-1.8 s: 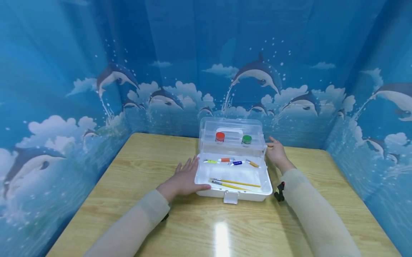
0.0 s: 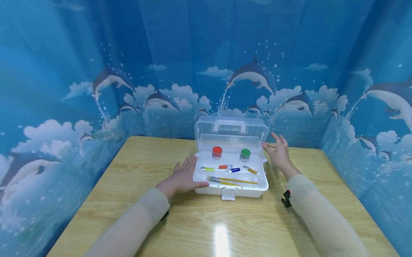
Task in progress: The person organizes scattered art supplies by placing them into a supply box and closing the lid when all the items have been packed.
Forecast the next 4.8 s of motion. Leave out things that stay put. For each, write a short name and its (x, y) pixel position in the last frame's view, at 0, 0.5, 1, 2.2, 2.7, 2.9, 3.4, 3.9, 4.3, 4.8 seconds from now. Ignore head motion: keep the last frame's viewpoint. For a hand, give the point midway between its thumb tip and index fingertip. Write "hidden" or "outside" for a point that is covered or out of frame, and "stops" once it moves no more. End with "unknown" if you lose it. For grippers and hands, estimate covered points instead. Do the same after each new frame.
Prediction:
right hand: (263, 145) (263, 148) (264, 149) (267, 157) (265, 158) (264, 158) (266, 159) (269, 158) (266, 159) (262, 166)

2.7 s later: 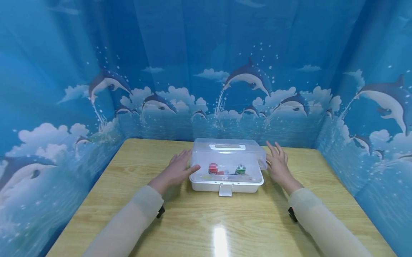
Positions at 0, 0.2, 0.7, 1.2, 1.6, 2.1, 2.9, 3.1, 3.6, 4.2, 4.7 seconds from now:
left hand: (196, 157) (196, 158) (196, 159) (196, 161) (196, 163) (197, 166) unknown
right hand: (261, 158) (261, 158) (262, 159) (266, 158) (262, 160) (259, 166) unknown

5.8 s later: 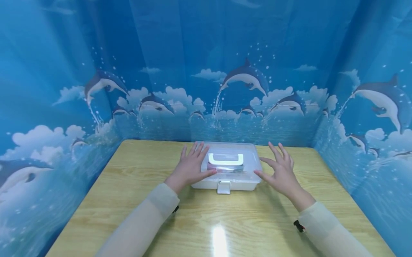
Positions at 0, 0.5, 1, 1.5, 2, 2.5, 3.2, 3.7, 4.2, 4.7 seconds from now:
right hand: (257, 166) (245, 174) (235, 188) (232, 191) (232, 191) (232, 192) (229, 198) (231, 193) (230, 186) (229, 181)

